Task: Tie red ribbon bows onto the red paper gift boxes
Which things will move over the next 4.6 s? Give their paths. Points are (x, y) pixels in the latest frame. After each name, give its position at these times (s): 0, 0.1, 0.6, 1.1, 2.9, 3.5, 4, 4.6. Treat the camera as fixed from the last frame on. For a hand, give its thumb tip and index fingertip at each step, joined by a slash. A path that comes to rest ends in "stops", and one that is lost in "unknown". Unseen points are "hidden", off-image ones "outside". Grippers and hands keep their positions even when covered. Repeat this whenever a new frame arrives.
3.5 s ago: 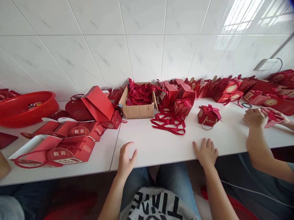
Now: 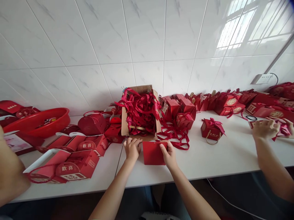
plain red paper gift box: (154, 153) (155, 153) (154, 153) (146, 134) (182, 168) stops
tangled bunch of red ribbons: (141, 111) (140, 113) (139, 126) (134, 125) (143, 117) (145, 113) (143, 110) (144, 111)
white and red illustrated card: hidden hidden (145, 107) (143, 108) (182, 145) stops
left hand: (139, 142)/(143, 142) (139, 145)/(142, 146) (135, 146)/(138, 146) (138, 147)/(140, 145) (137, 120)/(137, 122) (145, 110)/(143, 110) (144, 111)/(142, 111) (146, 102)/(149, 105)
right hand: (161, 144)/(160, 146) (161, 144)/(160, 146) (161, 144)/(160, 146) (147, 115)/(147, 114) (195, 158)/(193, 160) (195, 161)/(192, 162) stops

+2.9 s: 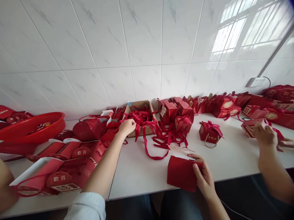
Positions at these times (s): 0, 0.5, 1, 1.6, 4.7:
tangled bunch of red ribbons: (142, 121) (144, 117) (142, 114) stops
left hand: (135, 123)/(135, 126) (143, 113)/(141, 113) (143, 114)/(141, 114) (145, 105)/(147, 108) unknown

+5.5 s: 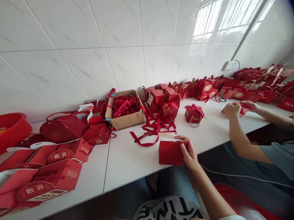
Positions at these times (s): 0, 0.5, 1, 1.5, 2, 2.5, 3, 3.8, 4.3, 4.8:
plain red paper gift box: (171, 153) (164, 159) (159, 168) (160, 166) (158, 165) (158, 164) (159, 164) (159, 162) stops
white and red illustrated card: (170, 136) (160, 140) (161, 157) (157, 161) (158, 158) stops
short red ribbon bow: hidden hidden hidden hidden hidden hidden hidden (148, 132) (147, 132) (142, 133)
right hand: (182, 144)/(180, 146) (174, 150)/(173, 151) (167, 153)/(164, 149) (169, 152)/(168, 149) (167, 151)/(165, 147) (165, 152)/(164, 149) (164, 154)/(165, 151) (164, 153)/(164, 153) stops

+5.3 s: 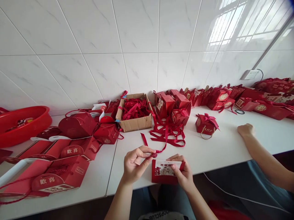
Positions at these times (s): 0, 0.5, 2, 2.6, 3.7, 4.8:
plain red paper gift box: (166, 173) (162, 190) (165, 210) (165, 208) (168, 209) (173, 213)
white and red illustrated card: (167, 169) (161, 186) (161, 207) (160, 205) (162, 209) (165, 216)
short red ribbon bow: (154, 155) (154, 161) hidden (160, 175) (157, 182) (158, 187)
left hand: (150, 159)/(148, 161) (155, 163)/(150, 156) (162, 173)/(166, 174) (162, 177)/(166, 173) (158, 185)/(164, 184) (158, 190)/(157, 190)
right hand: (172, 165)/(172, 164) (168, 178)/(167, 176) (165, 201)/(165, 194) (162, 201)/(157, 194) (160, 208)/(154, 198) (162, 214)/(166, 208)

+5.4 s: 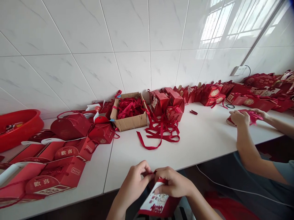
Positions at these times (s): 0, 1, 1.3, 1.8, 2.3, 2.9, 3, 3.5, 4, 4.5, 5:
plain red paper gift box: (161, 200) (159, 201) (166, 180) (163, 179) (163, 180) (161, 180) (161, 180) (161, 180) (159, 178) (157, 171) (156, 170)
white and red illustrated card: (155, 199) (155, 201) (165, 171) (161, 170) (162, 173) (160, 173) (160, 173) (160, 172) (159, 171) (156, 164) (156, 164)
short red ribbon bow: (153, 174) (152, 175) (147, 180) (159, 174) (159, 177) (157, 176) (157, 176) (157, 175) (155, 173) (156, 167) (156, 166)
left hand: (151, 174)/(149, 177) (150, 170)/(152, 171) (142, 182)/(144, 182) (154, 175)/(162, 173) (154, 176)/(162, 175) (153, 173)/(158, 172) (153, 173)/(158, 172) (154, 173)/(158, 172) (151, 171)/(156, 171) (152, 166)/(156, 165) (151, 165)/(155, 163)
right hand: (155, 197)/(159, 190) (160, 196)/(160, 191) (169, 163)/(169, 164) (166, 170)/(166, 171) (165, 171)/(164, 172) (165, 171)/(164, 172) (165, 171)/(163, 172) (165, 171)/(163, 171) (164, 170)/(163, 170) (160, 163)/(161, 162) (160, 164)/(161, 163)

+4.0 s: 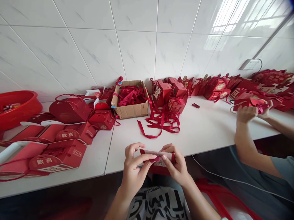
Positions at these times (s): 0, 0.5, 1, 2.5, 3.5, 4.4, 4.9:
plain red paper gift box: (159, 164) (156, 157) (156, 157) (155, 159) (156, 160) stops
white and red illustrated card: (158, 157) (156, 151) (156, 151) (155, 155) (156, 156) (157, 157) (157, 159)
short red ribbon bow: (155, 159) (156, 154) (156, 153) (154, 151) (155, 152) (169, 153) (165, 144)
left hand: (151, 157)/(156, 157) (152, 153)/(156, 152) (151, 152)/(156, 150) (153, 151)/(145, 143) (154, 152)/(148, 153) (155, 157)/(151, 157) (157, 160)/(152, 161)
right hand: (164, 157)/(163, 157) (160, 150)/(161, 150) (160, 151)/(161, 151) (159, 155)/(159, 154) (159, 156)/(163, 148) (176, 152)/(179, 152) (164, 141)/(175, 136)

